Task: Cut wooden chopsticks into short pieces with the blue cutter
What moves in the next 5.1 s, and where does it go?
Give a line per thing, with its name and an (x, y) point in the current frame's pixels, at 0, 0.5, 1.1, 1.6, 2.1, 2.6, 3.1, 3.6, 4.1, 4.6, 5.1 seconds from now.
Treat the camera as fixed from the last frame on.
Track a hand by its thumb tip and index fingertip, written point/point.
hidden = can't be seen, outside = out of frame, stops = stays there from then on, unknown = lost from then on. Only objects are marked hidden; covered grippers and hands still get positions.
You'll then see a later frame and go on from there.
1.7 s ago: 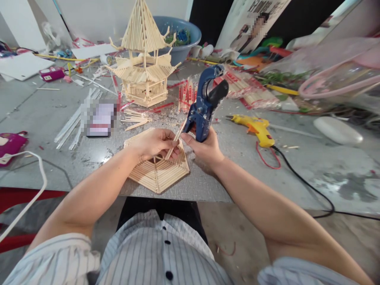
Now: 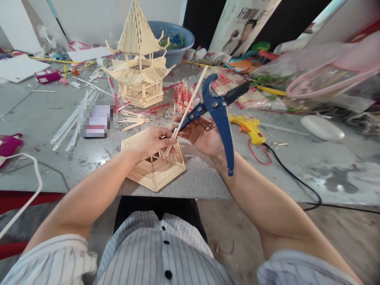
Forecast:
blue cutter: (214, 107) (220, 107) (209, 91) (207, 96) (205, 101) (205, 104) (200, 105) (193, 111) (203, 112) (194, 111) (192, 113)
wooden chopstick: (188, 108) (185, 109) (166, 89) (176, 85) (194, 107) (200, 116) (197, 107) (222, 122) (229, 134) (232, 136) (224, 142)
left hand: (177, 141)/(173, 146) (181, 142)/(177, 145) (167, 124)/(165, 128) (164, 127)/(161, 129) (177, 141)/(174, 144) (182, 150)/(178, 154) (180, 143)/(176, 147) (192, 161)/(185, 160) (193, 167)/(186, 166) (192, 166)/(187, 167) (187, 165)/(184, 168)
right hand: (207, 111)/(187, 122) (191, 126)/(182, 122) (204, 110)/(207, 117) unknown

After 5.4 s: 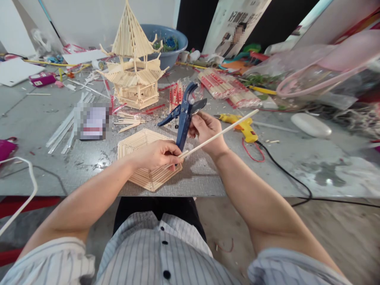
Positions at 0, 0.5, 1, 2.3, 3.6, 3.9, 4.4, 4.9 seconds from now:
blue cutter: (185, 112) (187, 112) (191, 114) (182, 113) (190, 105) (179, 118) (178, 124) (173, 125)
wooden chopstick: (216, 136) (215, 137) (223, 143) (213, 92) (161, 93) (149, 78) (164, 95) (160, 105)
left hand: (184, 161)/(180, 164) (183, 162)/(179, 164) (183, 164)/(180, 167) (179, 153)/(173, 157) (162, 124)/(158, 128) (152, 115)/(152, 119) (159, 126)/(156, 129) (158, 130)/(154, 132)
right hand: (194, 114)/(194, 127) (193, 115)/(194, 121) (198, 115)/(209, 134) (171, 128)/(174, 126) (189, 129)/(186, 119) (184, 134)/(183, 115) (183, 138)/(181, 120) (181, 139)/(177, 138)

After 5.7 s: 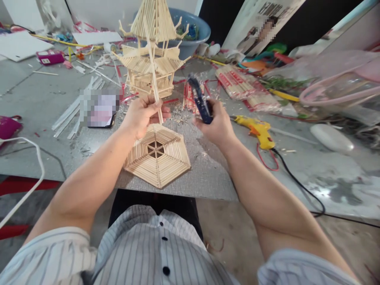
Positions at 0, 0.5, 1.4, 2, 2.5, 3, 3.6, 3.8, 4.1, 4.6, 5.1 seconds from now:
blue cutter: (200, 101) (182, 113) (264, 115) (186, 110) (180, 120) (180, 121) (180, 121) (218, 90) (276, 110) (266, 116) (201, 114)
wooden chopstick: (153, 71) (164, 85) (169, 81) (163, 89) (165, 89) (175, 89) (169, 85) (159, 77) (167, 82) (167, 82) (161, 86)
yellow hot glue gun: (259, 130) (259, 130) (253, 117) (266, 117) stops
left hand: (164, 104)/(162, 105) (174, 116)/(169, 116) (172, 116)/(169, 116) (173, 111)/(168, 112) (177, 117)/(172, 116) (183, 117)/(177, 120) (175, 114)/(173, 117) (174, 109)/(171, 111) (174, 114)/(172, 115) (175, 114)/(171, 115) (173, 111)/(168, 112)
right hand: (192, 122)/(200, 102) (180, 126)/(192, 103) (258, 132)/(279, 127) (176, 129)/(192, 104) (169, 138)/(183, 115) (169, 141)/(183, 117) (171, 139)/(183, 118) (207, 116)/(215, 100) (258, 122)/(264, 123) (254, 127)/(263, 129) (188, 127)/(204, 105)

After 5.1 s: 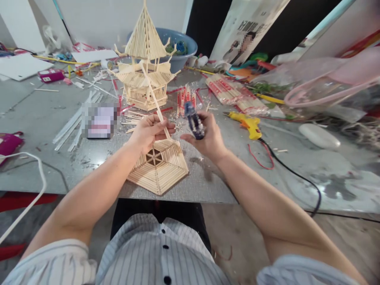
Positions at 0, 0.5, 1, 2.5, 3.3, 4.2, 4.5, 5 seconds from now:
blue cutter: (194, 122) (182, 135) (199, 121) (187, 132) (186, 131) (170, 119) (167, 121) (170, 129)
wooden chopstick: (155, 100) (160, 105) (171, 86) (202, 107) (201, 107) (172, 100) (168, 104) (166, 110)
left hand: (168, 121)/(164, 122) (175, 129)/(168, 129) (171, 126)/(169, 126) (169, 133)/(168, 139) (169, 134)/(169, 139) (156, 123)/(155, 130) (150, 123)/(150, 130) (149, 127)/(151, 131)
right hand: (183, 135)/(196, 114) (175, 147)/(183, 127) (197, 136)/(199, 118) (192, 144)/(188, 128) (192, 143)/(190, 131) (175, 130)/(178, 130) (170, 132)/(174, 135) (156, 120)/(169, 135)

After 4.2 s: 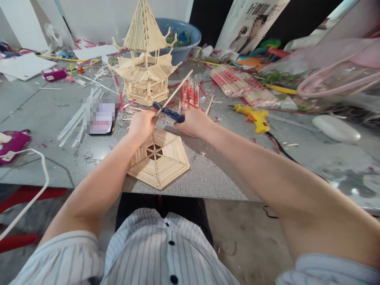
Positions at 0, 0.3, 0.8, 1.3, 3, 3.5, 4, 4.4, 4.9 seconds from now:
blue cutter: (171, 114) (168, 116) (171, 124) (171, 123) (192, 113) (208, 101) (208, 97) (186, 100) (181, 107)
wooden chopstick: (173, 94) (169, 98) (167, 104) (169, 104) (178, 119) (178, 119) (183, 103) (157, 105) (161, 103)
left hand: (156, 118)/(156, 125) (151, 119)/(151, 126) (150, 123)/(152, 127) (150, 121)/(152, 125) (141, 109)/(142, 116) unknown
right hand: (176, 125)/(179, 125) (171, 127)/(176, 130) (156, 115)/(170, 131) (160, 107)/(169, 128) (196, 98)/(182, 118) (215, 90)/(199, 109) (212, 89)/(198, 107) (174, 116)/(186, 101) (167, 128)/(176, 104)

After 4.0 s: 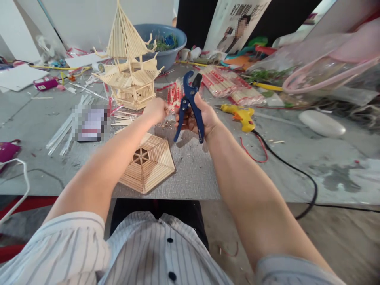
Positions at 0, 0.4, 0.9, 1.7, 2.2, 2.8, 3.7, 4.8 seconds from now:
blue cutter: (189, 101) (168, 105) (163, 112) (161, 115) (164, 107) (161, 113) (159, 114) (167, 128)
wooden chopstick: (168, 107) (141, 110) (144, 109) (144, 110) (140, 104) (150, 104) (154, 106) hidden
left hand: (168, 115)/(164, 112) (142, 107)/(142, 110) (147, 109)/(150, 110) (149, 110)/(151, 113) (144, 108)/(146, 113) (143, 115)/(144, 119) (146, 119)/(149, 123) (149, 123)/(151, 122)
right hand: (193, 93)/(181, 111) (157, 121)/(168, 105) (151, 133)/(160, 109) (150, 135)/(159, 110) (156, 128)/(162, 108) (167, 129)/(169, 116) (164, 127)/(166, 119) (151, 114)/(162, 127)

